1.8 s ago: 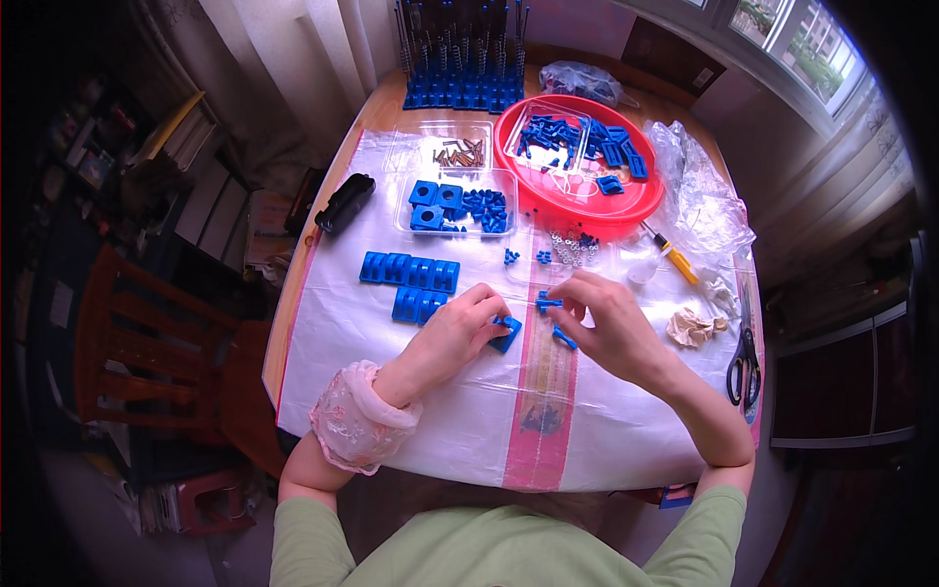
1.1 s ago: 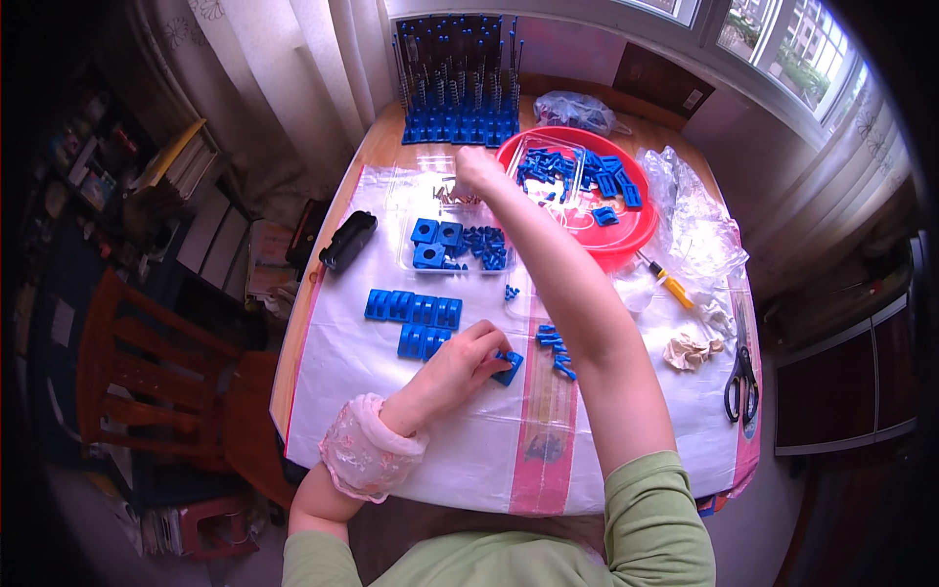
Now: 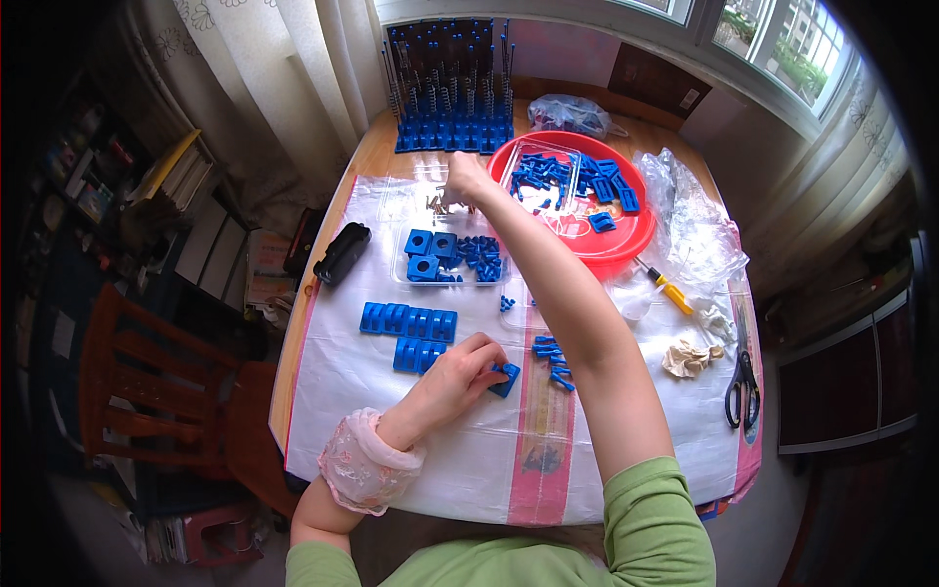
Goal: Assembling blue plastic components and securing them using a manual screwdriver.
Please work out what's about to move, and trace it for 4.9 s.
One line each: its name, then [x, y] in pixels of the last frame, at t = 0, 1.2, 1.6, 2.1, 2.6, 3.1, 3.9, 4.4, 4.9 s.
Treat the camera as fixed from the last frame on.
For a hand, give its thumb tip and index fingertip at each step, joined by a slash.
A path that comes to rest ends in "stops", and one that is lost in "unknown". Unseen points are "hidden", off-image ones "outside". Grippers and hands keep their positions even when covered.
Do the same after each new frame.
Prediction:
left hand: [501, 377]/[502, 365] [494, 372]/[496, 362] [491, 372]/[494, 363] [492, 372]/[494, 363] [494, 373]/[496, 362] [497, 369]/[501, 358] [498, 372]/[503, 359] [494, 380]/[502, 359] [513, 394]/[514, 361]
right hand: [446, 197]/[456, 183] [607, 370]/[608, 363] [598, 364]/[602, 362] [603, 373]/[607, 368] [619, 362]/[624, 360] [579, 356]/[586, 351] [449, 178]/[449, 182] [442, 210]/[446, 207] [605, 373]/[611, 369]

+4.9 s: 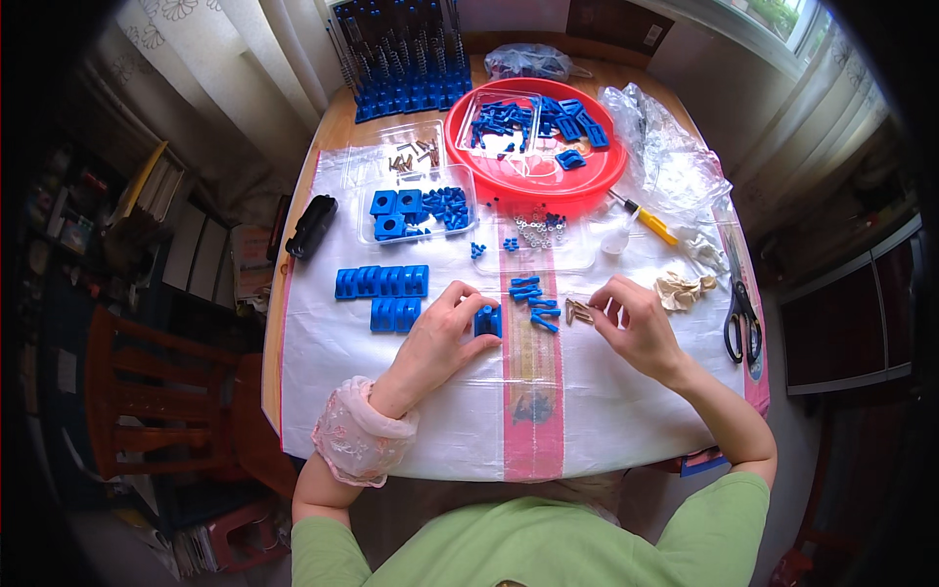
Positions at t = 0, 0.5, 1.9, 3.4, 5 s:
blue plastic bracket with lever: [489, 321] [506, 334] [492, 343] [510, 340] [533, 357]
single brass screw: hidden [562, 338] [548, 362] [554, 354] [543, 361]
left hand: [498, 344]/[494, 308] [510, 361]/[512, 315] [477, 323]/[491, 325] [498, 323]/[509, 324] [528, 356]/[535, 347]
right hand: [591, 312]/[597, 307] [567, 347]/[570, 339] [553, 369]/[553, 360] [557, 363]/[562, 356] [548, 373]/[555, 362]

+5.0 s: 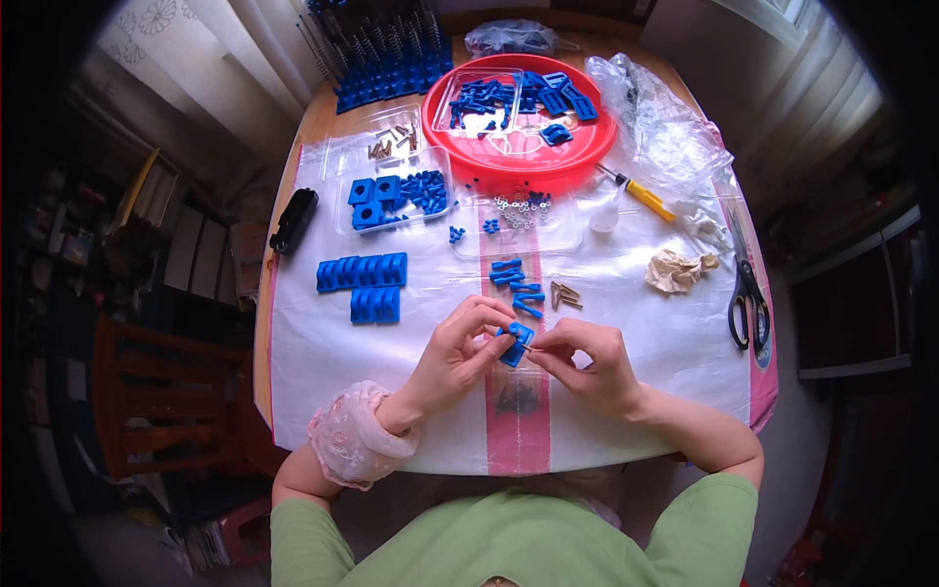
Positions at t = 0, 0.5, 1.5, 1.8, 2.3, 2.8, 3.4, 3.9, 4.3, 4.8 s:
left hand: [510, 343]/[517, 333] [519, 348]/[524, 333] [519, 346]/[524, 331] [521, 351]/[526, 335] [522, 352]/[525, 333] stops
right hand: [532, 360]/[539, 349] [542, 348]/[542, 340] [538, 346]/[540, 336] [540, 348]/[540, 337] [541, 348]/[540, 337] [539, 349]/[540, 339] [540, 348]/[539, 339] [541, 350]/[538, 330] [542, 353]/[536, 334] [539, 356]/[533, 326]

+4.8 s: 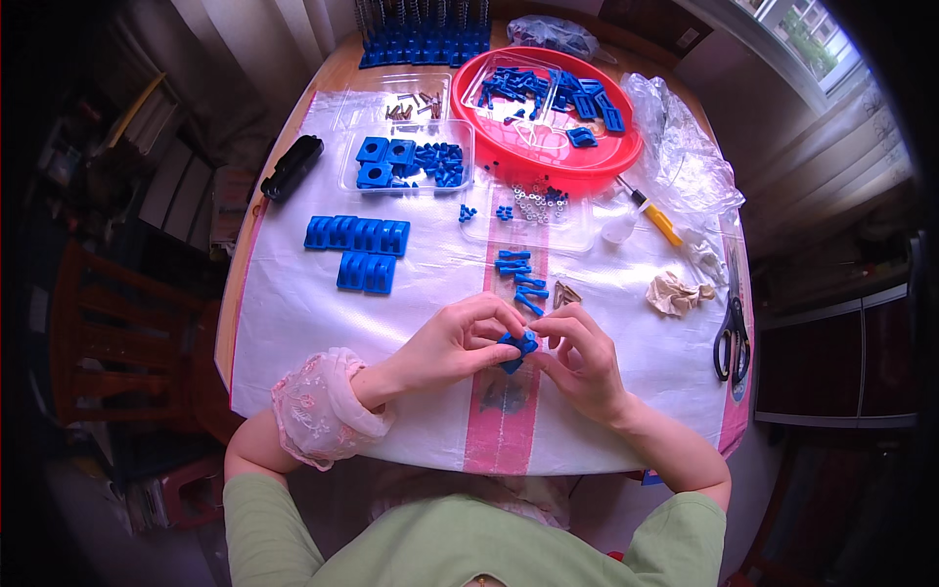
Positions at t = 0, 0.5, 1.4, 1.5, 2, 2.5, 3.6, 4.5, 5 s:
left hand: [512, 356]/[520, 340] [511, 360]/[522, 341] [516, 355]/[528, 320] [514, 349]/[525, 322] [479, 267]/[486, 259] [517, 208]/[522, 208] [514, 205]/[513, 202] [515, 203]/[522, 198] [488, 248]/[493, 242]
right hand: [530, 356]/[531, 325] [529, 365]/[524, 339] [526, 371]/[526, 349] [524, 370]/[526, 347] [521, 369]/[524, 344] stops

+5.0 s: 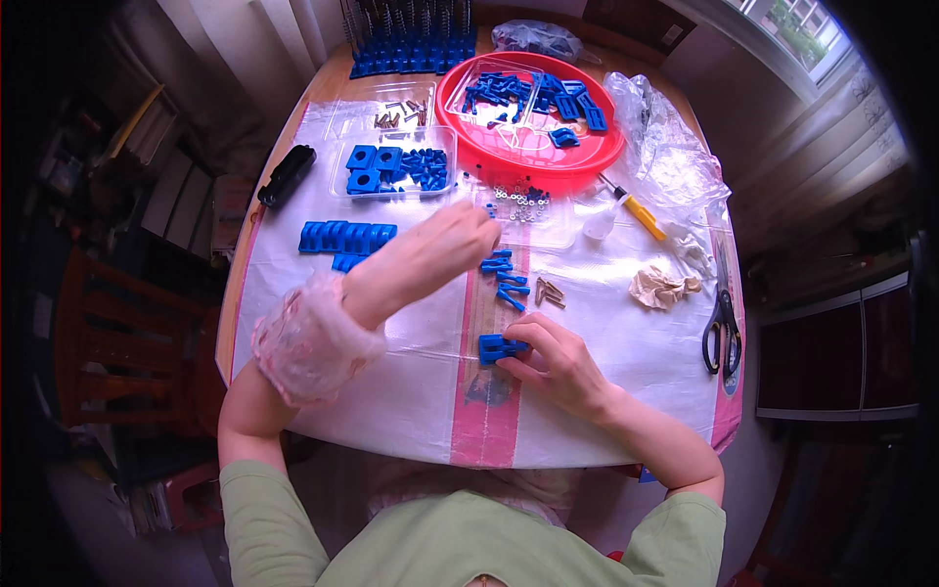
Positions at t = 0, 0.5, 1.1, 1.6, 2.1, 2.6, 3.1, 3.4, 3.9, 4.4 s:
left hand: [472, 248]/[477, 242] [485, 231]/[485, 227] [503, 210]/[513, 204] [509, 210]/[515, 203] [502, 212]/[512, 205] stops

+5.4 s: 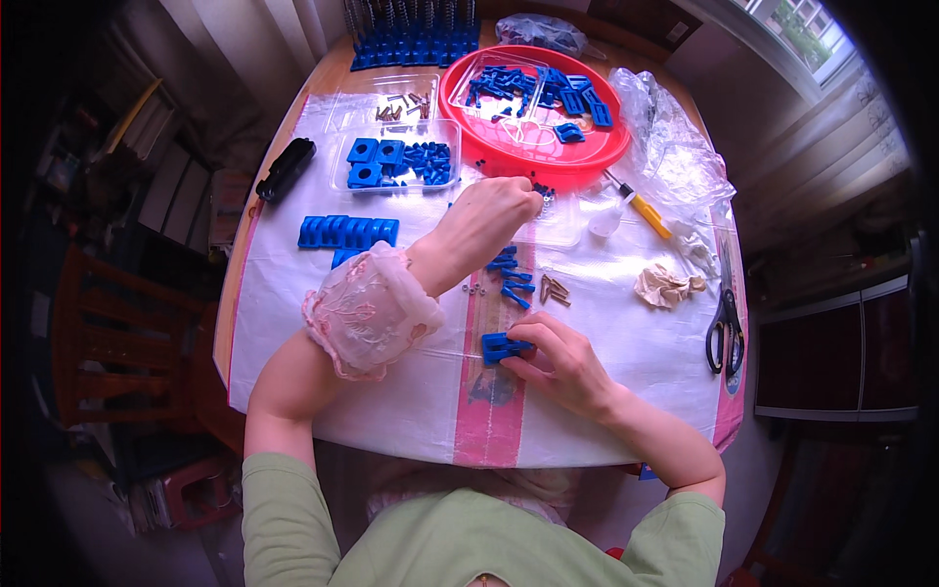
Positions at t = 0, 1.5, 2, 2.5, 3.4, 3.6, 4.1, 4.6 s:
left hand: [519, 212]/[525, 208] [518, 213]/[525, 207] [464, 268]/[469, 262] [529, 213]/[533, 210] [537, 217]/[541, 214] [541, 218]/[544, 216] [537, 223]/[539, 214] [473, 307]/[475, 297]

